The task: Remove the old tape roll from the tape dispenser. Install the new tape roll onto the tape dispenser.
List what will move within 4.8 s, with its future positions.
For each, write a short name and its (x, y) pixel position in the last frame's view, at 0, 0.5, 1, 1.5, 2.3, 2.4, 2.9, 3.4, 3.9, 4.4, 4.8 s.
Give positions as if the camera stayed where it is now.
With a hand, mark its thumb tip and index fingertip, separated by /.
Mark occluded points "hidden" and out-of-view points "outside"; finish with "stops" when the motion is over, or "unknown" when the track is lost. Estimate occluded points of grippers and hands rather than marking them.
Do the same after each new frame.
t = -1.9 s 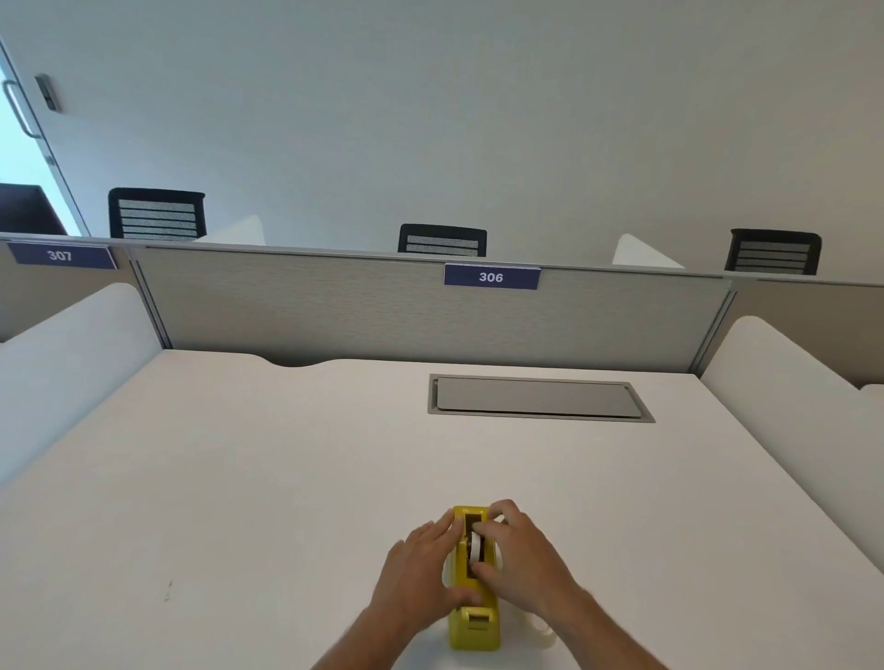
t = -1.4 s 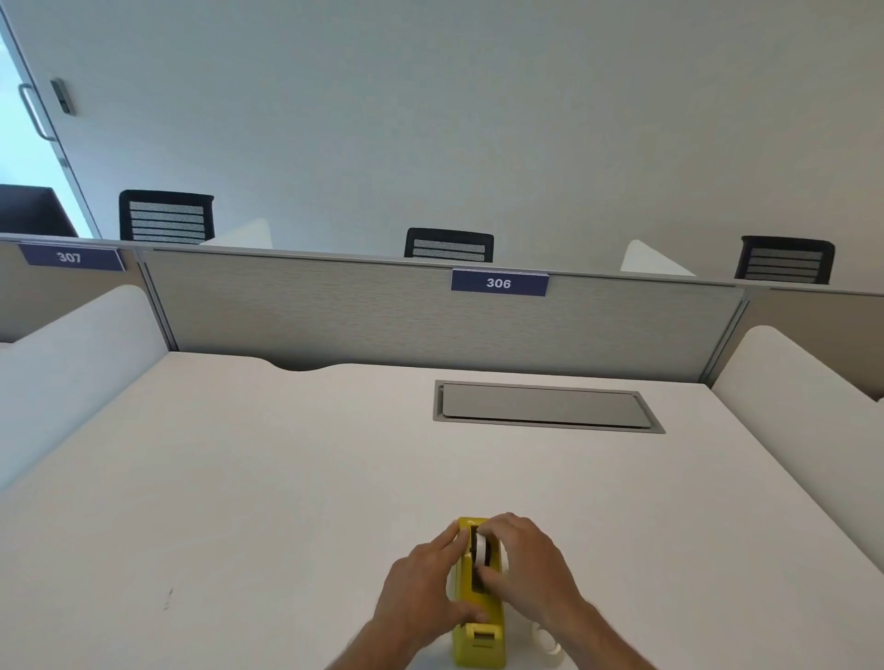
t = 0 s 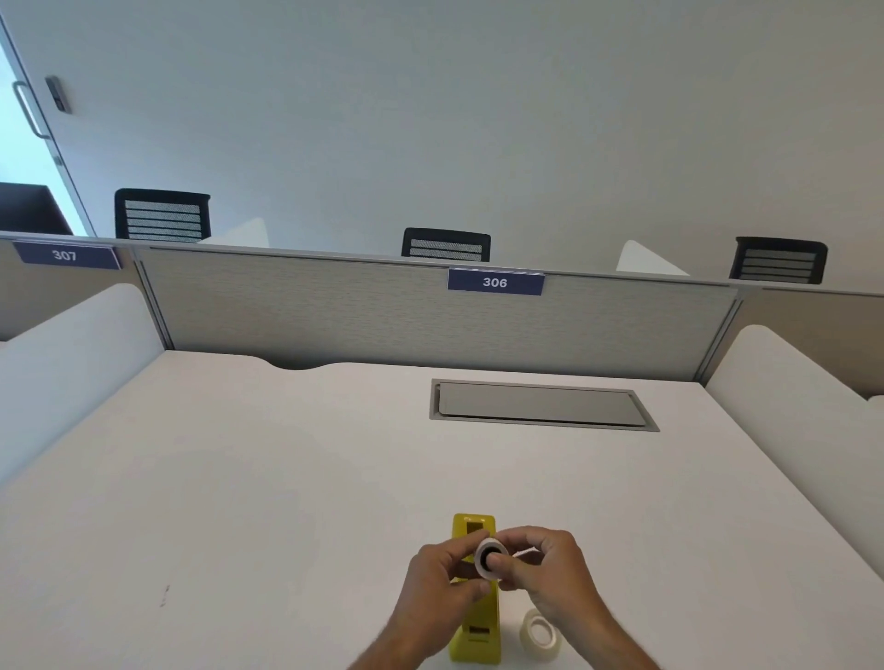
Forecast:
thin white tape roll: (490, 558) (497, 558) (502, 557) (542, 566) (531, 572) (531, 572) hidden hidden hidden hidden hidden
black dispenser spindle: (490, 558) (496, 559) (486, 548) (474, 544) (475, 552) (475, 552) (485, 556) (493, 557) (490, 563) (473, 556) (469, 553)
full cream-clear tape roll: (540, 634) (540, 634) (540, 634) (540, 634) (540, 634) (541, 631) (523, 557) (505, 556) (500, 559) (483, 558) (478, 551)
left hand: (480, 588)/(500, 537) (500, 583)/(506, 537) (486, 564)/(487, 533) (481, 560)/(475, 532) (482, 566)/(476, 538) (482, 567)/(477, 539) (492, 570)/(485, 540) (498, 574)/(497, 541) (496, 575)/(502, 542) (471, 566)/(486, 541) (462, 563)/(468, 524)
right hand: (485, 561)/(486, 545) (496, 553)/(494, 542) (495, 552)/(496, 535) (553, 560)/(545, 560) (519, 664)/(513, 595) (519, 660)/(513, 600) (511, 586)/(513, 546) (495, 581)/(499, 539) (489, 589)/(494, 544) (477, 588)/(478, 540) (471, 579)/(469, 533)

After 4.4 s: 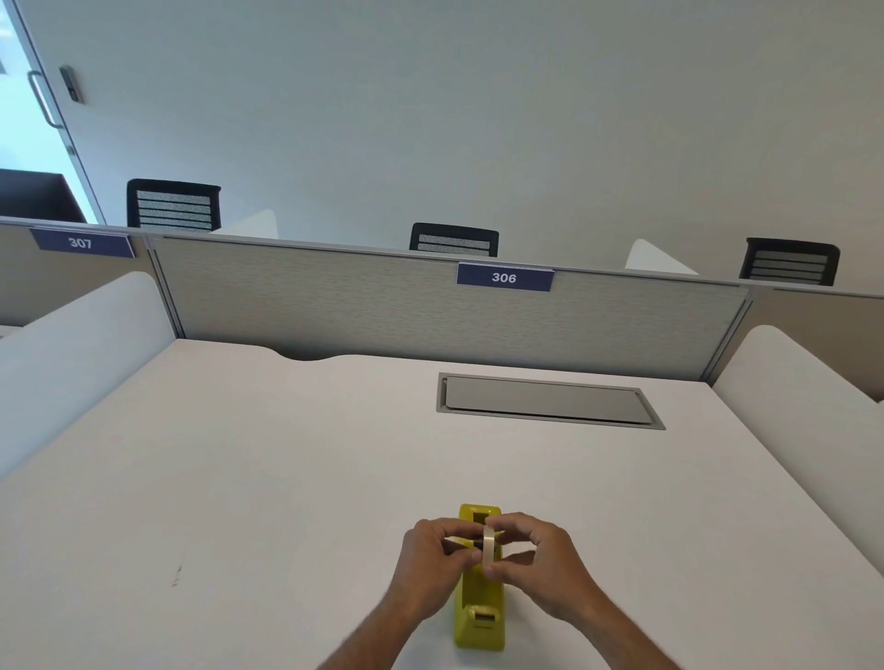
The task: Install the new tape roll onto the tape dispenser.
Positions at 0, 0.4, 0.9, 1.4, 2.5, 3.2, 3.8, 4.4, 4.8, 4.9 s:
left hand: (477, 554)/(493, 531) (468, 552)/(474, 514) (465, 554)/(467, 507) (470, 555)/(478, 510) (485, 559)/(489, 520) (493, 561)/(487, 520) stops
right hand: (483, 576)/(484, 529) (477, 566)/(476, 522) (480, 562)/(477, 516) (481, 565)/(472, 524) (481, 546)/(480, 546) (482, 549)/(481, 546) (484, 548)/(478, 541) (481, 553)/(475, 532) (483, 549)/(477, 537) (484, 544)/(477, 535)

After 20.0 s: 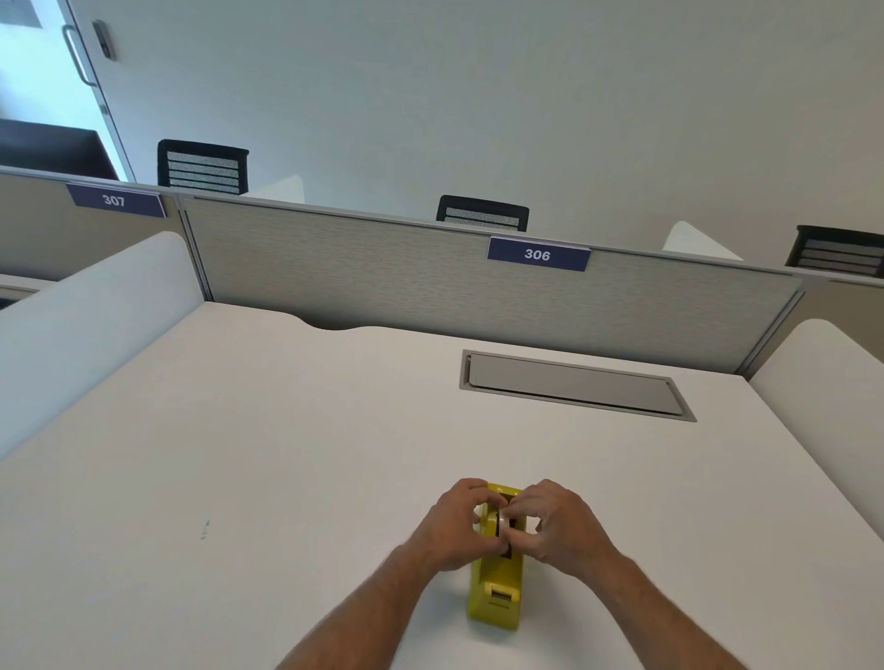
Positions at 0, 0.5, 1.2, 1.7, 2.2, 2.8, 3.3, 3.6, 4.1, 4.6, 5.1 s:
right hand: (504, 528)/(504, 521) (504, 530)/(501, 522) (504, 528)/(501, 520) (502, 527)/(501, 524) (502, 525)/(501, 525) (507, 548)/(505, 541) stops

